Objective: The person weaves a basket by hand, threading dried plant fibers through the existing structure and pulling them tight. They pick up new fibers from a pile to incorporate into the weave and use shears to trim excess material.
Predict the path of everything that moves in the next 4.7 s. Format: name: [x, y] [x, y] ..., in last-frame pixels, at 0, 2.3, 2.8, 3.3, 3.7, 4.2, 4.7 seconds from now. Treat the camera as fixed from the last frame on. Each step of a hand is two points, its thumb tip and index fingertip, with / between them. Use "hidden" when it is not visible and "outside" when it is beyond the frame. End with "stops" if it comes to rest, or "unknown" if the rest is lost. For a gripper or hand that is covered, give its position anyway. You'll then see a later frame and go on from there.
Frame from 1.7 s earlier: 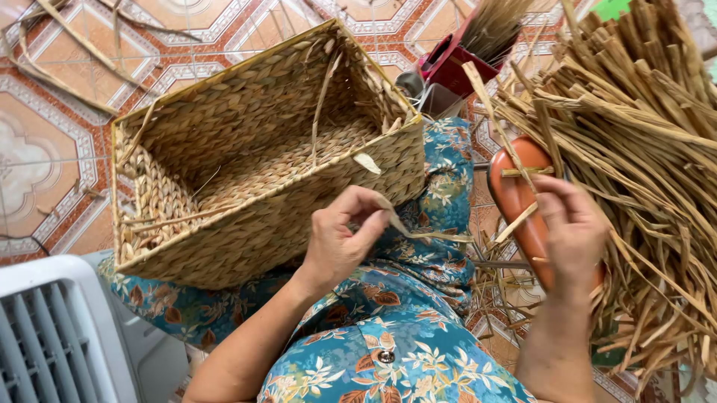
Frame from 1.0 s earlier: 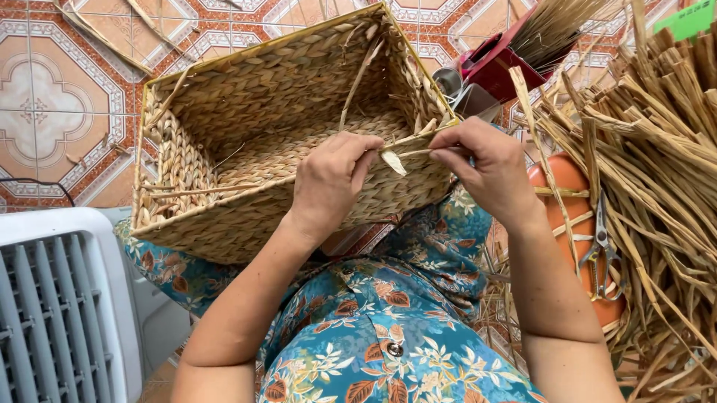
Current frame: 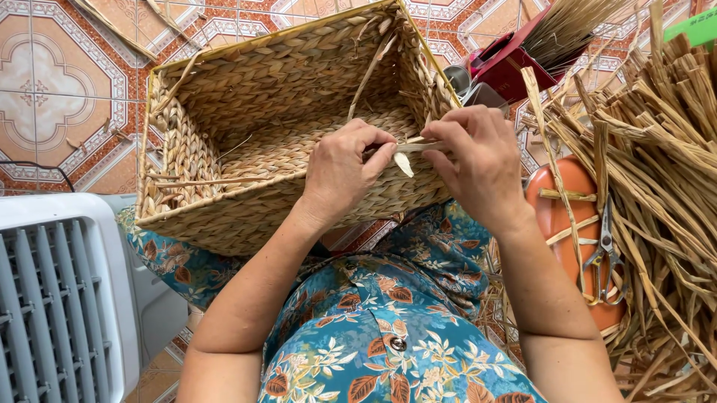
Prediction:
rectangular woven basket: [291, 134] [299, 140] [302, 128] [298, 131] [299, 127] [304, 124] [306, 123]
dried plant fiber strand: [410, 147] [433, 42] [366, 40] [340, 30] [317, 22] [324, 11] [329, 17]
left hand: [393, 145]/[391, 141] [398, 137]/[393, 140] [394, 129]/[383, 134] [396, 130]/[382, 136] [398, 151]/[387, 133] [401, 146]/[391, 137] [399, 153]/[392, 132]

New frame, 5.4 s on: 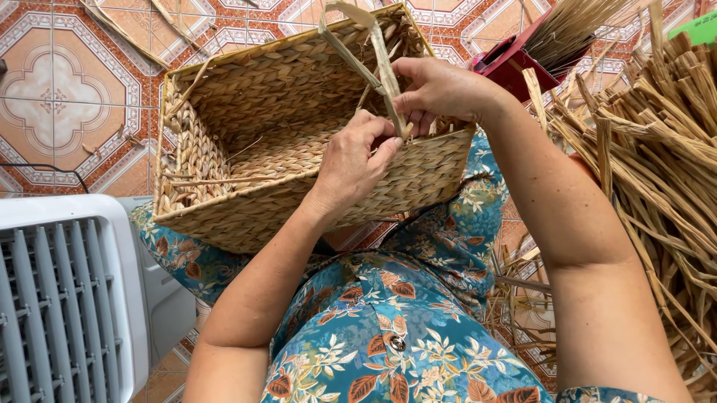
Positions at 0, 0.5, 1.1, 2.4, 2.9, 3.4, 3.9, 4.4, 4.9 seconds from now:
rectangular woven basket: [308, 132] [307, 131] [304, 136] [292, 149] [298, 148] [297, 139] [302, 135] stops
dried plant fiber strand: [332, 22] [357, 54] [377, 72] [495, 178] [394, 51] [439, 43] [393, 17] [401, 18] [385, 16]
left hand: [399, 141]/[394, 137] [400, 142]/[397, 139] [396, 144]/[388, 144] [386, 160]/[393, 151] [398, 138]/[391, 142] [401, 136]/[403, 137] [402, 129]/[407, 132] [415, 147]/[402, 134] [413, 148]/[401, 137]
right hand: [393, 106]/[382, 88] [394, 125]/[377, 88] [407, 157]/[410, 149] outside/[654, 199] unknown

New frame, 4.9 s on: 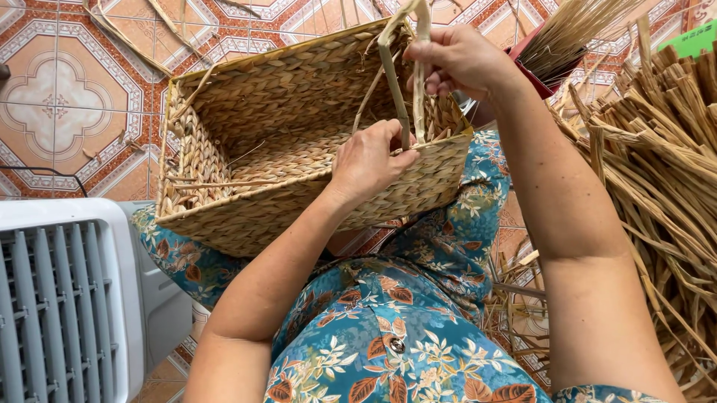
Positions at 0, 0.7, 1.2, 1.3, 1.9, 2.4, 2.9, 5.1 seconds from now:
rectangular woven basket: [308, 141] [309, 139] [309, 138] [309, 139] [307, 141] [308, 142] [303, 145] [296, 176]
dried plant fiber strand: [392, 29] [383, 31] [383, 30] [382, 33] [373, 97] [389, 116] [419, 176] [441, 75]
left hand: [416, 156]/[404, 146] [415, 158]/[407, 142] [414, 161]/[405, 144] [413, 162]/[403, 143] [405, 141]/[399, 146] [408, 143]/[401, 147] [405, 139]/[399, 147] [399, 161]/[394, 155]
right hand: [419, 44]/[416, 52] [412, 81]/[407, 77] [410, 80]/[408, 78] [410, 84]/[406, 79] [429, 110]/[429, 85] [422, 168]/[431, 165] [425, 191]/[417, 173] outside

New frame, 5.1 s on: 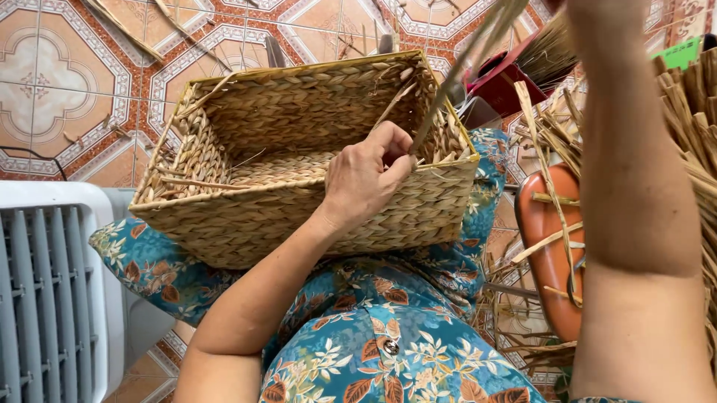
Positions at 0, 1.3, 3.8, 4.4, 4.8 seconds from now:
dried plant fiber strand: [454, 73] [380, 59] [464, 80] [460, 52] [444, 49]
left hand: [409, 157]/[404, 150] [410, 169]/[402, 163] [417, 164]/[409, 165] [419, 179]/[409, 168] [417, 175]/[412, 154]
right hand: outside [407, 116]/[405, 121] outside/[527, 18] [433, 43]/[431, 68] [419, 61]/[418, 81]

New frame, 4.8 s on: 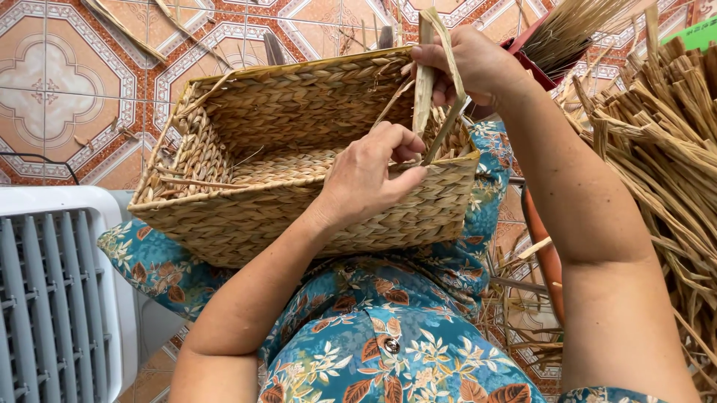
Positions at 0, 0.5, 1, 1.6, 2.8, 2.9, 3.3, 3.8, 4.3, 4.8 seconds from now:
dried plant fiber strand: [443, 39] [439, 53] [428, 70] [419, 99] [541, 223] [543, 225] [426, 66] [486, 69] [462, 75] [429, 82]
left hand: [418, 172]/[412, 150] [428, 157]/[417, 155] [425, 155]/[414, 154] [417, 161]/[411, 156] [421, 187]/[418, 174] [419, 184]/[421, 173] [421, 157]/[416, 165] [431, 172]/[430, 161] [436, 175]/[421, 160] [425, 159]/[416, 161]
right hand: [417, 53]/[417, 73] [411, 75]/[413, 86] [412, 99]/[415, 99] [422, 181]/[429, 169] [683, 279]/[631, 251] [693, 288]/[633, 259] unknown

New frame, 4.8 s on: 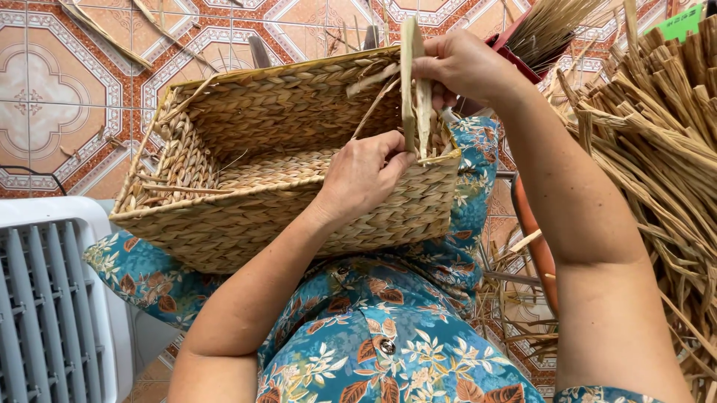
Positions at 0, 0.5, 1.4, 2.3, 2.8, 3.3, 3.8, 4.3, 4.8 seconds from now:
dried plant fiber strand: [412, 78] [401, 87] [502, 258] [477, 256] [433, 64] [464, 62] [438, 74] [422, 83] [425, 72]
left hand: [412, 156]/[403, 158] [414, 153]/[418, 152] [407, 155]/[400, 160] [407, 184]/[408, 168] [417, 153]/[407, 156] [417, 149]/[415, 146] [421, 171]/[411, 159] [421, 161]/[410, 147] [420, 149]/[411, 147]
right hand: [412, 64]/[410, 78] [409, 125]/[401, 100] [616, 303]/[603, 308] [538, 285]/[518, 281] unknown

